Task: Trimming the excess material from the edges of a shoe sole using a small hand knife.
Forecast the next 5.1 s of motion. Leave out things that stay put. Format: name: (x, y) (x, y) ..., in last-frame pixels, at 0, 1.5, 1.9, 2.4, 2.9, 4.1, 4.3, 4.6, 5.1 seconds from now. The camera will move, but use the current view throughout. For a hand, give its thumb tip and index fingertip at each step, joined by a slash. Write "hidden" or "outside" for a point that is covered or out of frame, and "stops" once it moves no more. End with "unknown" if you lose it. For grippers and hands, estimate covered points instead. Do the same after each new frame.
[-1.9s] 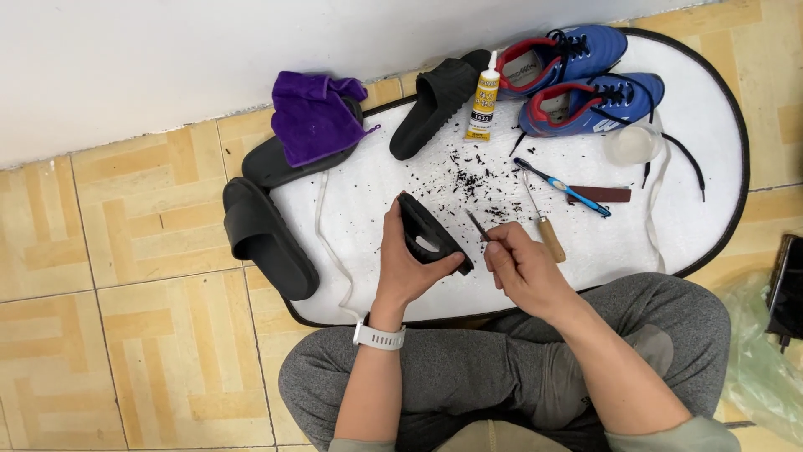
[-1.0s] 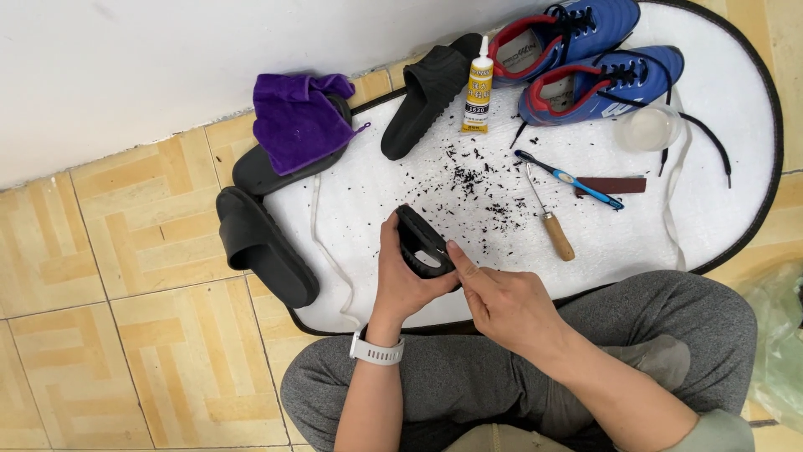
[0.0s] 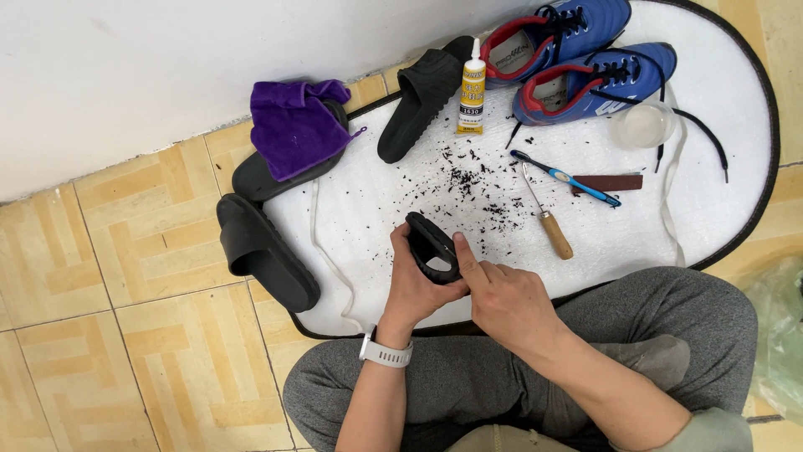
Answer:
black slide sandal: (433, 246) (422, 238) (451, 250) (429, 239) (432, 241) (437, 247) (436, 250) (429, 245) (424, 246)
small wooden-handled knife: hidden (450, 255) (485, 235) (460, 255) (458, 259) (471, 277) (485, 291) (473, 283) (471, 269)
left hand: (472, 284)/(416, 229) (461, 267)/(405, 224) (485, 286)/(428, 227) (466, 272)/(409, 219) (468, 270)/(416, 222) (473, 288)/(419, 227) (473, 291)/(419, 226) (468, 283)/(404, 218) (464, 279)/(392, 216)
right hand: (483, 277)/(455, 237) (465, 270)/(449, 244) (491, 243)/(476, 210) (484, 276)/(457, 244) (478, 279)/(450, 250) (480, 285)/(465, 246) (483, 284)/(456, 251) (464, 297)/(456, 246) (469, 274)/(468, 258)

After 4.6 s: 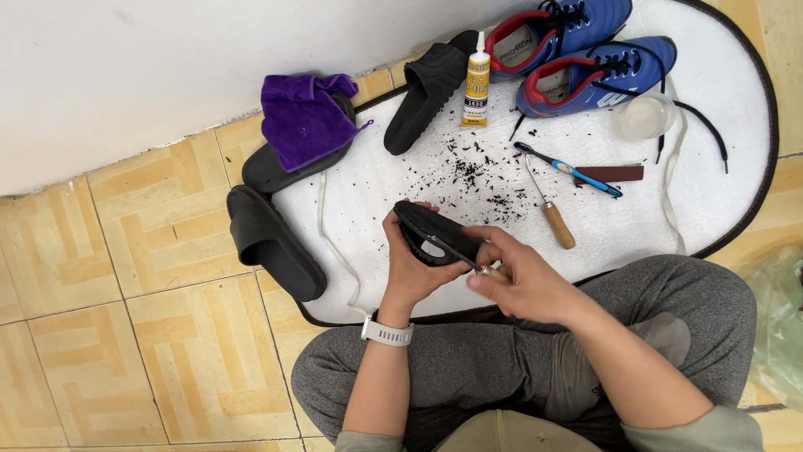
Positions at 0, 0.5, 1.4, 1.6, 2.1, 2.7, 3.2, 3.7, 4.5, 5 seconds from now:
small wooden-handled knife: (478, 267) (476, 254) (474, 255) (476, 245) (477, 246) (467, 251) stops
left hand: (473, 269)/(410, 207) (469, 264)/(399, 204) (462, 255)/(392, 201) (462, 252)/(390, 199) (467, 254)/(398, 200) (456, 252)/(392, 192) (451, 247)/(386, 189) (452, 250)/(392, 197) (472, 259)/(413, 199) (473, 265)/(416, 198)
right hand: (469, 281)/(462, 233) (474, 258)/(473, 243) (471, 265)/(484, 251) (476, 252)/(479, 240) (484, 229)/(471, 257) (473, 252)/(474, 258) (468, 261)/(472, 258) (463, 262)/(467, 257) (468, 248)/(468, 248) (473, 257)/(462, 245)

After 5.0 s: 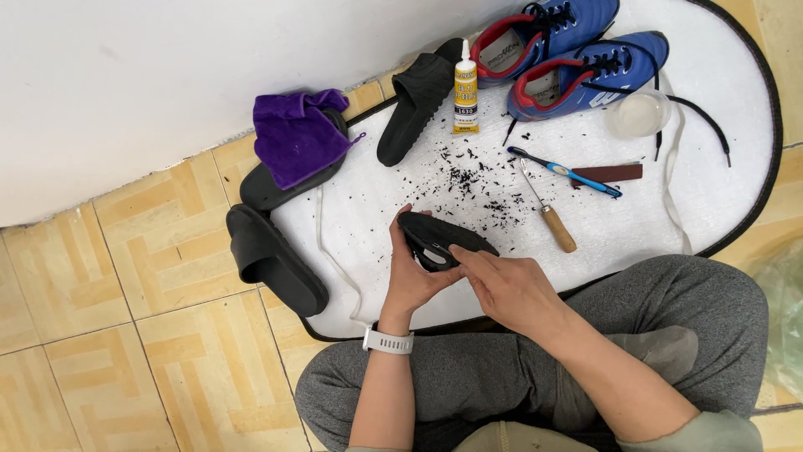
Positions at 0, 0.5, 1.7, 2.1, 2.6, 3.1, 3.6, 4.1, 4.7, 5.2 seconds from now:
black slide sandal: (442, 239) (443, 238) (446, 239) (443, 239) (448, 241) (449, 244) (438, 240) (425, 236) (440, 239) (449, 239)
left hand: (469, 274)/(408, 209) (467, 270)/(409, 209) (471, 273)/(415, 213) (466, 270)/(412, 211) (470, 274)/(416, 213) (470, 276)/(418, 217) (465, 270)/(403, 211) (453, 264)/(384, 213) (466, 274)/(401, 214) (478, 273)/(421, 216)
right hand: (467, 268)/(455, 255) (468, 269)/(468, 267) (468, 270)/(473, 274) (469, 271)/(469, 269) (468, 271)/(470, 271) (468, 272)/(472, 273) (463, 275)/(462, 287) (469, 276)/(467, 269) (465, 274)/(474, 288) (461, 263)/(469, 279)

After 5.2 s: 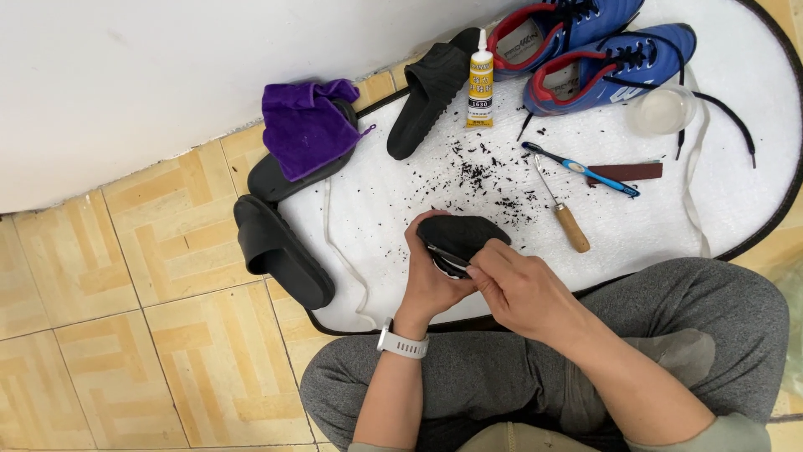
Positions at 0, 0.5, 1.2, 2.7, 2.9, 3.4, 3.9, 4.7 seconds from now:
small wooden-handled knife: (467, 267) (465, 262) (476, 262) (489, 294) (480, 272) (467, 273) (470, 267) (481, 276)
right hand: (473, 264)/(480, 280) (484, 272)/(467, 262) (484, 270)/(481, 273) (478, 286)/(470, 285) (485, 272)/(476, 275) (474, 280)/(455, 253) (477, 272)/(466, 239) (478, 272)/(468, 253)

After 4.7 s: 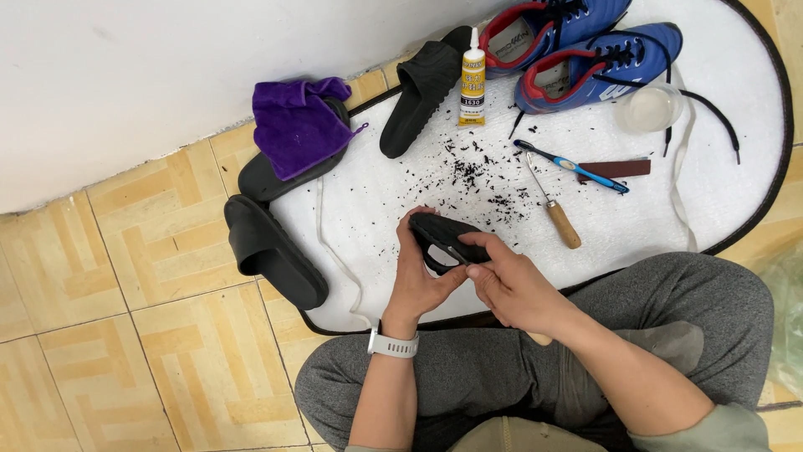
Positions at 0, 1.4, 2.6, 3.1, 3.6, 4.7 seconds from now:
small wooden-handled knife: (477, 272) (463, 263) (466, 270) (465, 271) (470, 272) (475, 263)
right hand: (475, 268)/(464, 250) (470, 268)/(470, 231) (473, 270)/(469, 235) (470, 270)/(468, 246) (476, 272)/(476, 266) (481, 266)/(473, 245)

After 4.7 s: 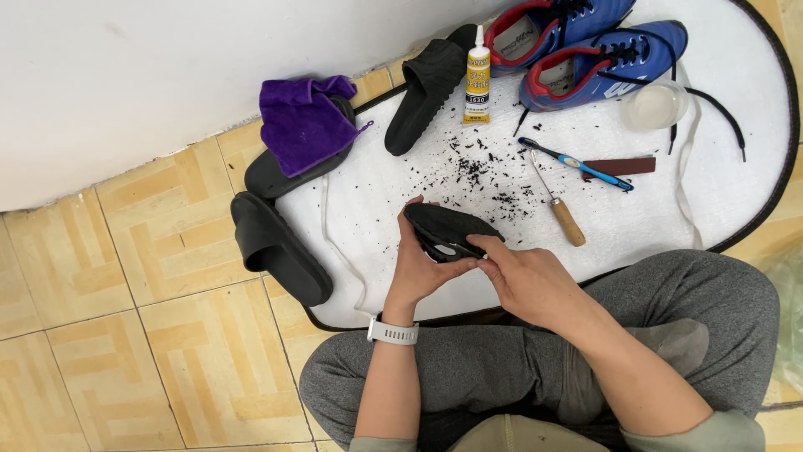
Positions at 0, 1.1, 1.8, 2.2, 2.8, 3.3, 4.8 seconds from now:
small wooden-handled knife: (478, 259) (478, 266) (465, 253) (462, 255) (459, 251) (465, 250) (465, 258)
right hand: (484, 261)/(476, 241) (477, 259)/(475, 251) (468, 258)/(477, 269) (478, 253)/(481, 261) (474, 256)/(463, 251) (478, 255)/(475, 263) (481, 258)/(480, 271)

